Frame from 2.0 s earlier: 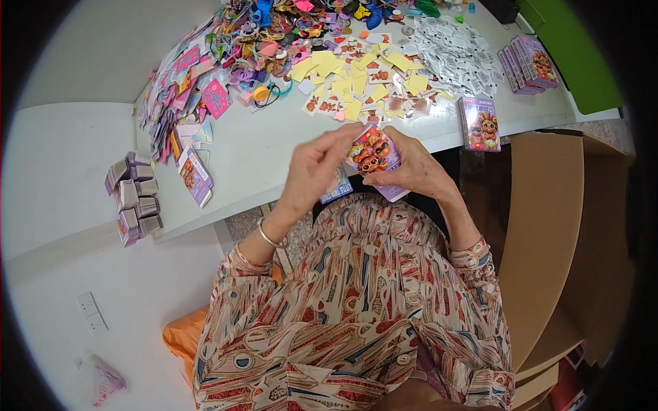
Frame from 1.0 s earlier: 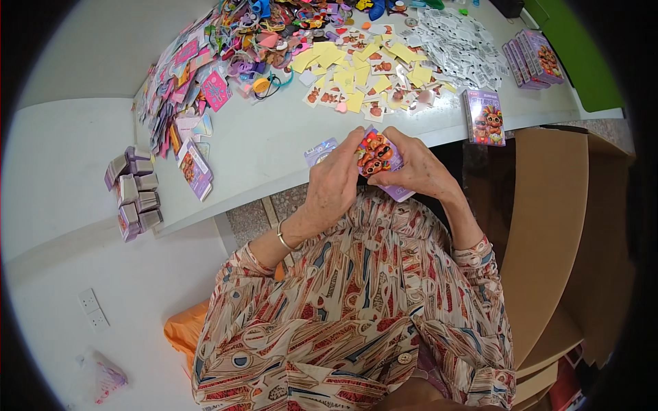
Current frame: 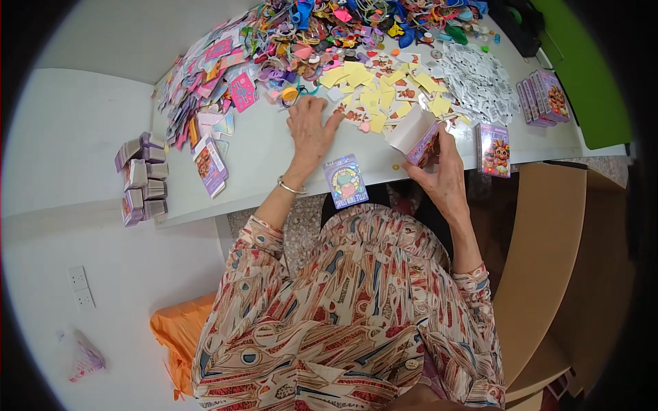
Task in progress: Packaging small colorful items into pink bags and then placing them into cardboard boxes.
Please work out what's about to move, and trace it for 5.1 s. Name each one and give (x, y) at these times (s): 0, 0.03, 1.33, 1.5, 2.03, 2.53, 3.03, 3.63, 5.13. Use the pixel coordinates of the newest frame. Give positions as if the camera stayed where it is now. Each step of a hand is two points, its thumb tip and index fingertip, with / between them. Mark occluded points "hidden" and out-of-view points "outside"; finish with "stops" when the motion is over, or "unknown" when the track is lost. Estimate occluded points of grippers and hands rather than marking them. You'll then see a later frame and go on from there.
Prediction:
purple cartoon box: (423, 144) (423, 144) (409, 139) (404, 139) (365, 126) (354, 128) (361, 127) (363, 123) (402, 116)
bright pink card: (242, 91) (242, 91) (249, 106) (249, 107) (243, 106) (297, 127) (337, 121) (342, 117) (390, 106)
round orange toy: (289, 94) (289, 94) (289, 94) (289, 94) (289, 94) (289, 94) (298, 93) (312, 93) (320, 125)
left hand: (338, 117)/(327, 106) (338, 117)/(327, 106) (247, 95)/(232, 97) (246, 95)/(232, 103) (231, 98)/(231, 99) (293, 113)/(289, 115) (300, 98)/(298, 94) (306, 90)/(302, 86) (337, 72)/(335, 80)
right hand: (408, 163)/(435, 124) (409, 163)/(435, 123) (406, 162)/(425, 124) (402, 162)/(422, 121) (374, 151)/(382, 105) (366, 152)/(366, 109) (372, 152)/(378, 111) (374, 149)/(384, 116) (404, 143)/(424, 114)

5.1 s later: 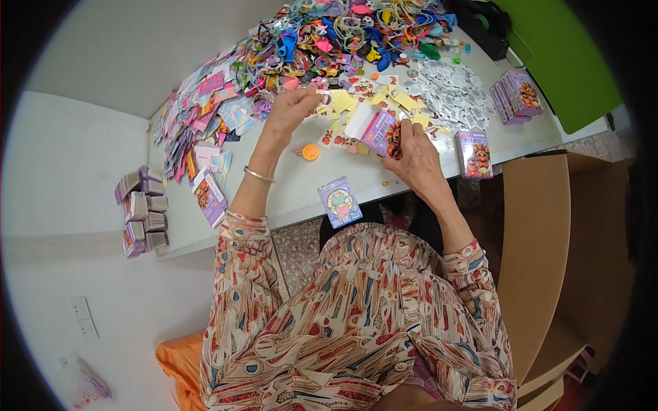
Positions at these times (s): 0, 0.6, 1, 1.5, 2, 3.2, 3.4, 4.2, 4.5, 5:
purple cartoon box: (383, 135) (401, 137) (419, 139) (419, 138) (421, 131) (433, 132) (420, 134) (394, 161) stops
bright pink card: (371, 126) (395, 126) (411, 127) (410, 126) (412, 118) (424, 118) (409, 120) (391, 159) (388, 151) (382, 146)
round orange toy: (309, 152) (309, 152) (309, 152) (309, 152) (309, 152) (309, 152) (309, 152) (309, 140) (338, 134) (364, 156)
small cartoon sticker: (323, 98) (376, 114) hidden hidden hidden hidden hidden hidden hidden hidden
small white packet: hidden hidden hidden (401, 70) (404, 94) hidden hidden hidden hidden hidden
left hand: (320, 101)/(319, 108) (393, 119)/(387, 116) (408, 94)/(399, 79) (398, 75)/(393, 70) (404, 90)/(397, 94) (350, 79)/(345, 75) (316, 135)/(310, 131) (310, 150)/(308, 143) (335, 148)/(328, 133) (358, 157)/(355, 142)
right hand: (388, 160)/(404, 130) (401, 164)/(421, 133) (417, 165)/(438, 140) (416, 165)/(437, 142) (418, 157)/(439, 135) (423, 155)/(446, 127) (416, 159)/(435, 125) (389, 182)/(402, 137) (390, 181)/(411, 136) (386, 184)/(405, 138)

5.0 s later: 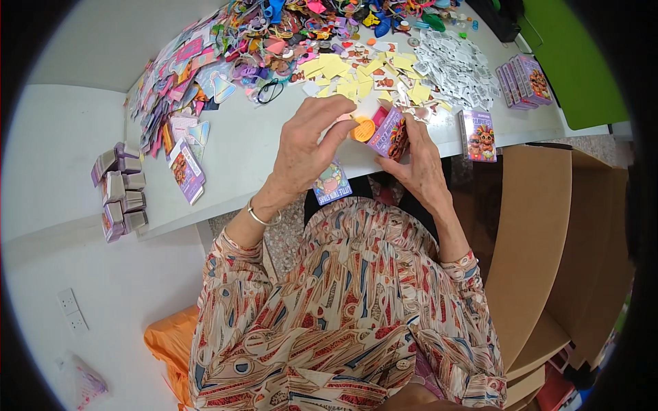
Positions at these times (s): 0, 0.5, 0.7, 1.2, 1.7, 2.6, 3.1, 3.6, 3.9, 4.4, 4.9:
purple cartoon box: (390, 134) (391, 132) (384, 137) (388, 133) (392, 134) (388, 139) (396, 138) (390, 141) (390, 143) (390, 149) (396, 143)
round orange toy: (362, 128) (357, 120) (378, 119) (378, 98) (389, 117) hidden hidden hidden hidden hidden hidden
left hand: (353, 129)/(350, 111) (349, 121)/(346, 110) (362, 117)/(361, 105) (361, 94)/(364, 87) (373, 122)/(375, 106) (384, 140)/(384, 119) (385, 145)/(391, 121) (380, 129)/(382, 121) (376, 135)/(379, 122) (373, 149)/(379, 133) (380, 147)/(381, 132)

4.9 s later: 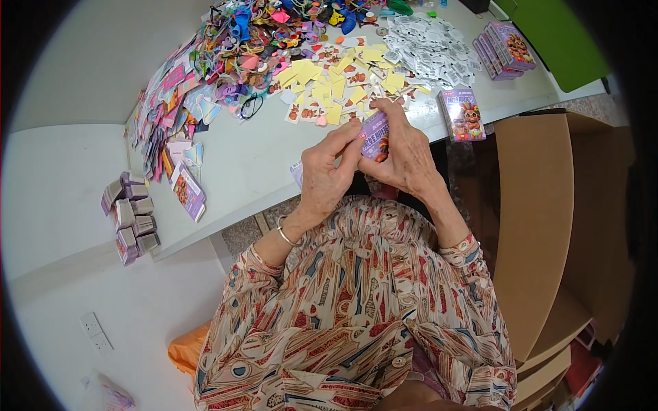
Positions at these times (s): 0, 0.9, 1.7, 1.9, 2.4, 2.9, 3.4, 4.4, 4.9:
purple cartoon box: (374, 138) (463, 111) (528, 27) (517, 31) (520, 38) (529, 31) (534, 26) stops
purple cartoon box: (463, 115) hidden (520, 33) (507, 36) (508, 42) (519, 34) hidden hidden hidden
stack of purple boxes: (504, 50) (504, 50) (504, 50) (504, 50) (501, 45) (513, 38) (519, 38) stops
pile of yellow cartoon stickers: (339, 80) (339, 80) (339, 80) (339, 80) (339, 80) (339, 80) (339, 80) (339, 80) (322, 81)
pile of small white packets: (432, 51) (432, 51) (432, 51) (432, 51) (432, 51) (432, 51) (432, 51) (388, 38) (394, 37)
left hand: (359, 144)/(359, 129) (449, 91)/(446, 88) (458, 103)/(457, 94) (491, 107)/(483, 96) (504, 37)/(501, 48) (521, 43)/(504, 48) (491, 33)/(474, 27) (433, 54)/(435, 34) (394, 118)/(406, 96)
right hand: (364, 154)/(380, 101) (441, 127)/(482, 110) (516, 43)/(542, 32) (506, 46)/(530, 33) (516, 28)/(520, 33) (524, 27)/(534, 36) (534, 1)/outside (421, 28)/(422, 21) (407, 69)/(425, 43)

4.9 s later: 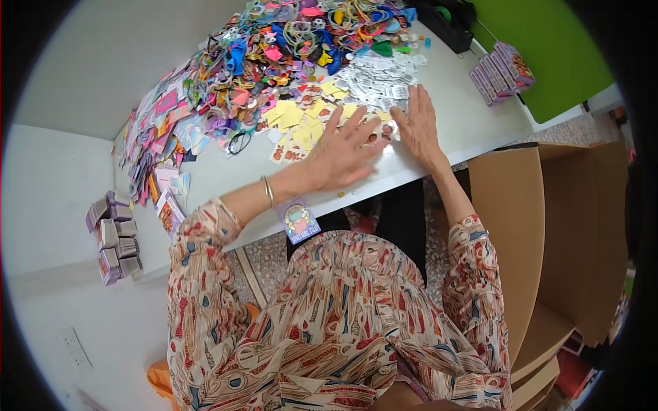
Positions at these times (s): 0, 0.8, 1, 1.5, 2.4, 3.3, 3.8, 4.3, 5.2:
lilac cartoon card with pink back: (298, 220) (298, 220) (298, 220) (298, 220) (260, 176) (244, 162) stops
purple cartoon box: (170, 214) (170, 214) (170, 214) (170, 214) (170, 214) (220, 180) (291, 167) (318, 167) (332, 193)
pile of yellow cartoon stickers: (308, 123) (301, 93) (301, 103) stops
left hand: (374, 159)/(386, 139) (329, 122)/(342, 106) (333, 150)/(345, 132) (315, 222)/(321, 193) (255, 190)/(249, 176) (247, 186)/(203, 171) (312, 183)/(269, 146) (303, 170)/(311, 163) (308, 190)/(312, 164)
right hand: (388, 111)/(408, 85) (343, 95)/(368, 63) (372, 104)/(407, 76) (342, 120)/(370, 92) (324, 185)/(330, 182) (322, 186)/(328, 181) (319, 157)/(316, 152) (305, 188)/(336, 140) (323, 209)/(325, 175)

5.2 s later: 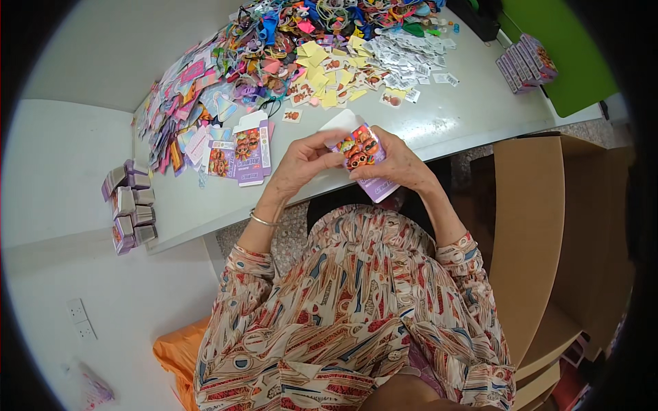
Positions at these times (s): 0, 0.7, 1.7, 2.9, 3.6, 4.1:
purple cartoon box: (365, 157) (371, 159) (376, 168) (373, 208) (393, 135) (389, 136)
left hand: (339, 156)/(343, 132) (357, 169)/(360, 131) (350, 161)/(355, 143) (351, 176)/(358, 170) (301, 120)/(286, 111) (241, 102)/(225, 100)
right hand: (353, 176)/(355, 144) (357, 178)/(362, 148) (360, 183)/(365, 154) (370, 157)/(370, 161) (386, 155)/(409, 114) (382, 156)/(407, 116)

